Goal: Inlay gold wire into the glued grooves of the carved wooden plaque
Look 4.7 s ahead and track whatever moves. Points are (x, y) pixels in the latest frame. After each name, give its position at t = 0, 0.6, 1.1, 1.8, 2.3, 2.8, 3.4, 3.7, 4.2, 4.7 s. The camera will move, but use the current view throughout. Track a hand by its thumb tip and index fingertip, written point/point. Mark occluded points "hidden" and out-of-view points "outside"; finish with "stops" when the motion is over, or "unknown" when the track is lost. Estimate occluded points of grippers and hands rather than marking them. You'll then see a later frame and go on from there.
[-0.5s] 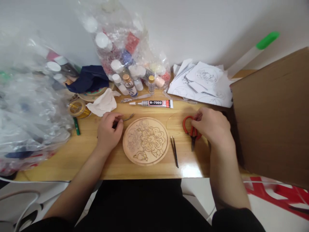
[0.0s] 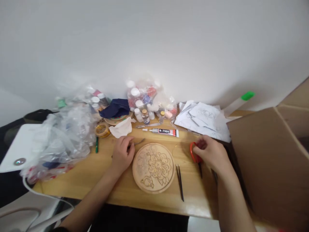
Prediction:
red-handled scissors: (197, 157) (153, 138) (146, 138) (138, 141) (142, 151) (137, 142) (129, 137) stops
left hand: (133, 144)/(135, 141) (149, 140)/(156, 142) (132, 141)/(138, 145) (133, 136)/(130, 153) (119, 140)/(121, 142) (122, 135)/(123, 136) (118, 135)/(121, 136) stops
right hand: (196, 150)/(196, 147) (154, 129)/(160, 124) (152, 128)/(154, 137) (141, 146)/(142, 140) (135, 155)/(139, 154) (127, 135)/(134, 154) (116, 135)/(131, 145) (113, 134)/(130, 143) (115, 135)/(130, 144) (116, 134)/(131, 144)

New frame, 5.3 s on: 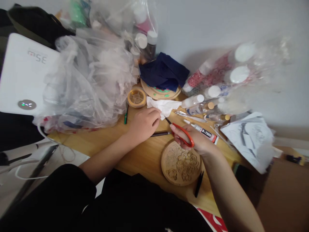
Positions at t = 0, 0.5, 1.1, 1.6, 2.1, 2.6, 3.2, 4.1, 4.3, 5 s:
red-handled scissors: (179, 133) (179, 131) (182, 132) (189, 140) (197, 150) (188, 152) (186, 158) (192, 165) (193, 166) (195, 169)
white tissue: (164, 106) (164, 106) (164, 107) (164, 107) (164, 108) (164, 108) (174, 110) (178, 113) (180, 113) (182, 116)
left hand: (157, 117)/(159, 121) (157, 117)/(159, 121) (157, 118)/(159, 121) (157, 118)/(160, 120) (157, 122)/(157, 121) (170, 116)/(166, 123) (181, 125)/(172, 130) (186, 132)/(179, 135) (186, 133)/(179, 135) (187, 135)/(182, 135)
right hand: (167, 126)/(179, 143) (168, 125)/(179, 142) (172, 123)/(182, 141) (181, 129)/(190, 149) (198, 137)/(181, 158) (186, 137)/(174, 161) (185, 144)/(171, 165) (189, 151)/(180, 173) (189, 152)/(182, 175) (192, 154)/(185, 179)

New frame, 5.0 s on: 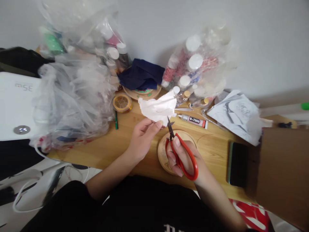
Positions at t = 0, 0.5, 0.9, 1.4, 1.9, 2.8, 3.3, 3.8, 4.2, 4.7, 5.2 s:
red-handled scissors: (179, 150) (179, 150) (180, 151) (185, 157) (189, 162) (192, 166) (193, 168) (210, 154) (219, 152) (218, 156) (217, 157)
white tissue: (159, 108) (160, 108) (162, 108) (165, 113) (166, 119) (169, 127) (170, 129) (149, 111) (148, 110) (145, 118) (148, 120)
left hand: (164, 122)/(163, 124) (163, 122)/(162, 124) (161, 123)/(160, 125) (162, 128)/(159, 131) (160, 135)/(157, 136) (157, 143)/(155, 140) (156, 146)/(151, 139) (150, 123)/(144, 129) (140, 123)/(135, 123) (140, 136)/(137, 130) (137, 126)/(146, 110)
right hand: (172, 137)/(174, 162) (172, 137)/(178, 166) (172, 138)/(178, 166) (176, 147)/(185, 172) (177, 157)/(191, 176) (175, 166)/(198, 177) (178, 168)/(199, 179) (203, 147)/(206, 159) (220, 157)/(220, 157) (222, 163)/(217, 161) (216, 164)/(216, 161)

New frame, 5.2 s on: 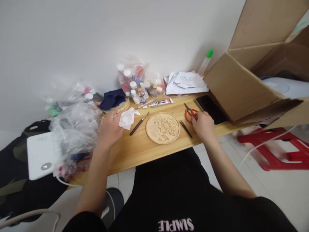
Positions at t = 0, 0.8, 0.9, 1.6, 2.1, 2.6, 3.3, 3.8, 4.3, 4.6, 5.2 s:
red-handled scissors: (191, 113) (191, 113) (191, 113) (189, 133) (180, 146) (179, 144) (179, 142) (181, 146) (185, 151) (184, 151) (181, 148)
left hand: (123, 126)/(123, 113) (127, 119)/(130, 119) (126, 118)/(129, 117) (178, 127)/(185, 121) (171, 134)/(175, 127) (171, 127)/(170, 134) (166, 123)/(167, 127) (178, 131)/(177, 133) (181, 140)/(184, 136) (183, 141)/(188, 134) (183, 143)/(185, 128)
right hand: (193, 117)/(194, 117) (192, 117)/(193, 116) (191, 117)/(192, 116) (191, 139)/(175, 139) (193, 133)/(171, 159) (186, 136)/(172, 163) (183, 139)/(168, 159) (186, 146)/(173, 161) (188, 159)/(173, 162) (181, 160)/(175, 160) (183, 155)/(180, 162)

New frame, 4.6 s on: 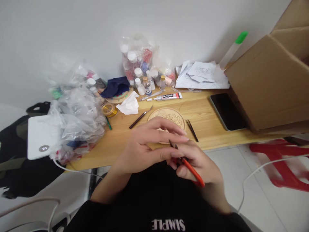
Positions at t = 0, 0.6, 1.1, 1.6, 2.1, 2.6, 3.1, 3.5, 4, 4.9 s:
red-handled scissors: (186, 165) (184, 159) (182, 157) (181, 157) (179, 161) (180, 139) (187, 132) (196, 127) (201, 111) (207, 109)
left hand: (187, 153)/(196, 144) (187, 154)/(193, 135) (178, 140)/(176, 143) (175, 138)/(172, 140) (150, 119)/(148, 125) (123, 172)/(108, 182) (119, 178)/(124, 177) (160, 147)/(161, 149) (181, 155)/(184, 155) (177, 153)/(177, 155)
right hand: (181, 177)/(174, 169) (184, 170)/(179, 172) (182, 153)/(175, 172) (177, 151)/(177, 174) (178, 147)/(177, 179) (189, 121)/(177, 148) (193, 119)/(182, 138) (192, 114)/(190, 133) (199, 113)/(202, 115) (169, 103)/(169, 104)

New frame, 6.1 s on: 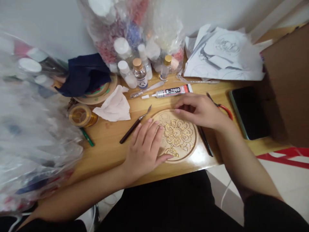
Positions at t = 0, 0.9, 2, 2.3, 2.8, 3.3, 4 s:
left hand: (172, 153)/(162, 127) (168, 150)/(160, 127) (167, 149)/(160, 127) stops

